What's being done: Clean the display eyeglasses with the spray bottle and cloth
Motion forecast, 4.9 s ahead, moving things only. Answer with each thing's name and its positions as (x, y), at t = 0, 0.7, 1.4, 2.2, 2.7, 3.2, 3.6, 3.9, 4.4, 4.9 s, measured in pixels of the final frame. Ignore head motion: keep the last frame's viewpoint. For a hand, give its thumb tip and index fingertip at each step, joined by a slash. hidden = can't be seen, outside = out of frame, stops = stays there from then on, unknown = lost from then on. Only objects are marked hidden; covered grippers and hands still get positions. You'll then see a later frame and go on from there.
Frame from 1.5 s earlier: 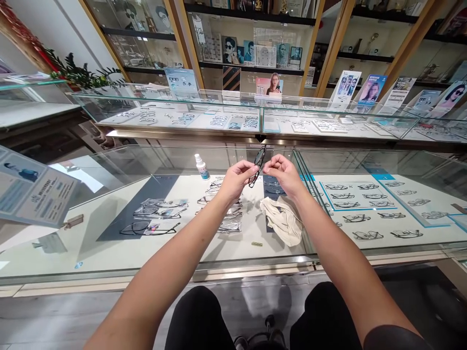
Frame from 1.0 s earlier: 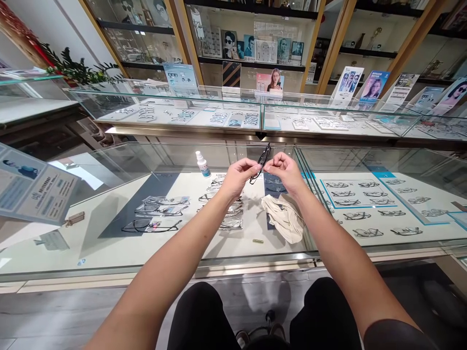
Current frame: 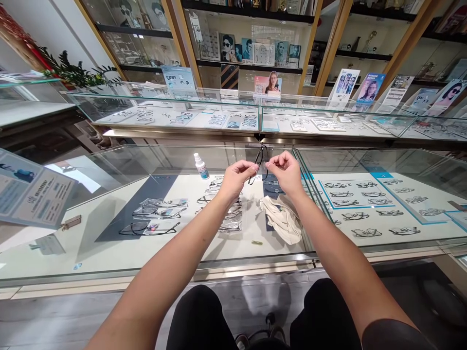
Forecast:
black-framed eyeglasses: (258, 164) (251, 163) (256, 163) (246, 162) (241, 160) (256, 164) (257, 162) (258, 162) (264, 160) (267, 158)
left hand: (260, 166)/(255, 169) (255, 162)/(250, 165) (260, 165)/(254, 167) (251, 160)/(244, 163) (246, 156)/(239, 160) (259, 166)/(253, 169) (261, 168)/(255, 170) (262, 169)/(256, 171) (228, 156)/(223, 150) (215, 167)/(202, 158)
right hand: (266, 163)/(281, 165) (261, 170)/(270, 173) (264, 165)/(268, 167) (273, 163)/(277, 154) (277, 161)/(283, 152) (253, 174)/(251, 168) (254, 175)/(254, 170) (255, 174)/(255, 170) (262, 166)/(261, 166) (265, 162)/(262, 161)

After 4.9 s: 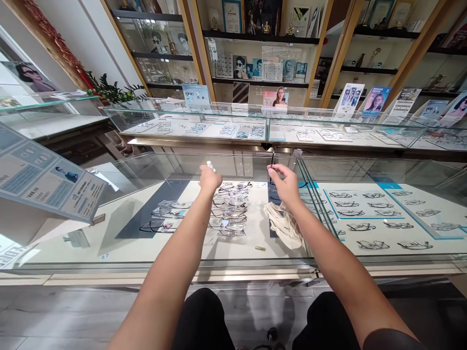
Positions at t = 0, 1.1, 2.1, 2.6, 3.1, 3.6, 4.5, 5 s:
black-framed eyeglasses: (271, 166) (264, 173) (269, 168) (270, 167) (273, 165) (277, 164) (288, 158) (286, 157)
small white spray bottle: (212, 172) (242, 173) (253, 179) (254, 180) (221, 161) (208, 168) stops
left hand: (224, 174)/(213, 166) (242, 153)/(248, 176) (257, 168)/(255, 184) (259, 171)/(255, 186) (226, 153)/(228, 162) (215, 172)/(210, 168) (293, 214)/(289, 207) (291, 208)/(288, 203)
right hand: (269, 170)/(267, 169) (264, 172)/(259, 178) (271, 166)/(266, 169) (272, 165)/(266, 169) (275, 162)/(271, 166) (279, 159)/(275, 163) (290, 154)/(285, 157) (289, 153)/(283, 158)

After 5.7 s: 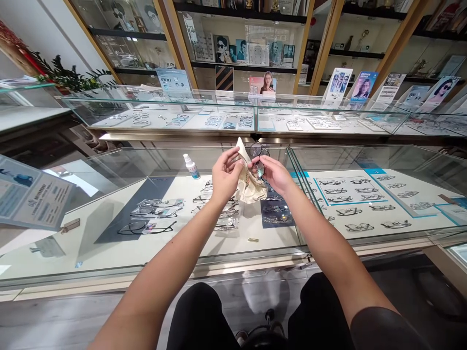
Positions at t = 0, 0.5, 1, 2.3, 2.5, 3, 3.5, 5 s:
black-framed eyeglasses: (258, 160) (258, 160) (255, 166) (253, 167) (253, 167) (253, 170) (250, 171) (248, 170)
cream cleaning cloth: (247, 177) (245, 178) (244, 180) (244, 172) (244, 171) (242, 174) (245, 166) (239, 163)
left hand: (245, 161)/(239, 149) (242, 160)/(236, 154) (248, 162)/(243, 160) (249, 161)/(242, 165) (250, 162)/(236, 164) (248, 160)/(237, 161) (249, 161)/(247, 166) (237, 152)/(243, 161)
right hand: (258, 156)/(254, 162) (259, 157)/(255, 163) (254, 164)/(252, 171) (253, 168)/(251, 176) (252, 169)/(250, 177) (249, 170)/(248, 178) (250, 171)/(249, 180) (249, 170)/(247, 176)

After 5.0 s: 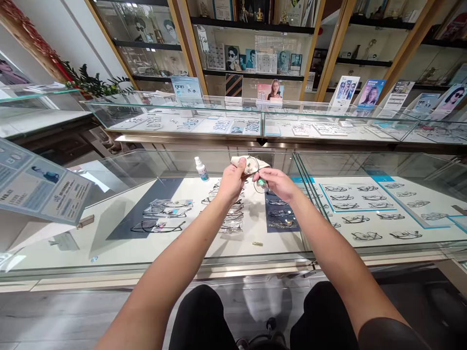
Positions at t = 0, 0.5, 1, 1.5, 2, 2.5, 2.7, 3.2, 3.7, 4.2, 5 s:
black-framed eyeglasses: (256, 174) (266, 162) (261, 165) (262, 164) (265, 162) (260, 163) (260, 164) (265, 163) stops
cream cleaning cloth: (248, 166) (261, 176) (257, 177) (259, 178) (265, 178) (256, 177) (255, 176) (264, 176) (259, 177) stops
left hand: (247, 156)/(251, 165) (262, 168)/(265, 177) (262, 170)/(264, 168) (268, 178)/(266, 174) (265, 171)/(267, 177) (264, 170)/(261, 174) (259, 166)/(260, 171) (268, 176)/(270, 173) (268, 175)/(264, 174) (261, 167)/(261, 176) (269, 177)/(266, 170)
right hand: (258, 173)/(255, 179) (268, 162)/(263, 165) (261, 168)/(255, 169) (262, 166)/(255, 169) (265, 162)/(261, 165) (259, 166)/(252, 168) (259, 167)/(250, 168) (267, 162)/(263, 167) stops

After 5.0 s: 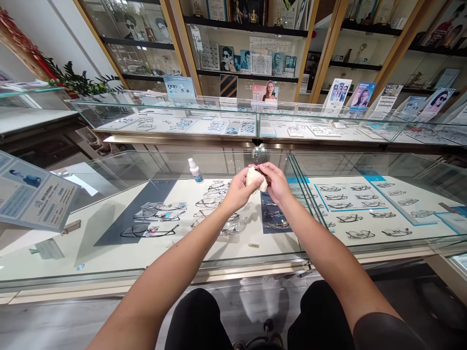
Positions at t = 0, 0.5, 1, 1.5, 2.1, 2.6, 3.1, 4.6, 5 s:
black-framed eyeglasses: (259, 163) (260, 166) (259, 164) (258, 165) (277, 158) (299, 155) (305, 146) (244, 156) (247, 159)
cream cleaning cloth: (255, 179) (256, 179) (257, 179) (259, 188) (264, 179) (271, 180) (283, 218) (276, 225) (276, 225)
left hand: (265, 178)/(261, 171) (255, 170)/(259, 173) (265, 178)/(262, 172) (256, 169)/(259, 173) (259, 171)/(264, 171) (259, 174)/(263, 177) (276, 212)/(278, 213) (242, 162)/(222, 153) (246, 164)/(226, 153)
right hand: (259, 166)/(258, 170) (258, 166)/(258, 170) (259, 165)/(258, 170) (257, 168)/(259, 171) (278, 157)/(277, 159) (304, 153)/(303, 152) (309, 146)/(308, 148) (257, 169)/(267, 153) (258, 167)/(266, 154)

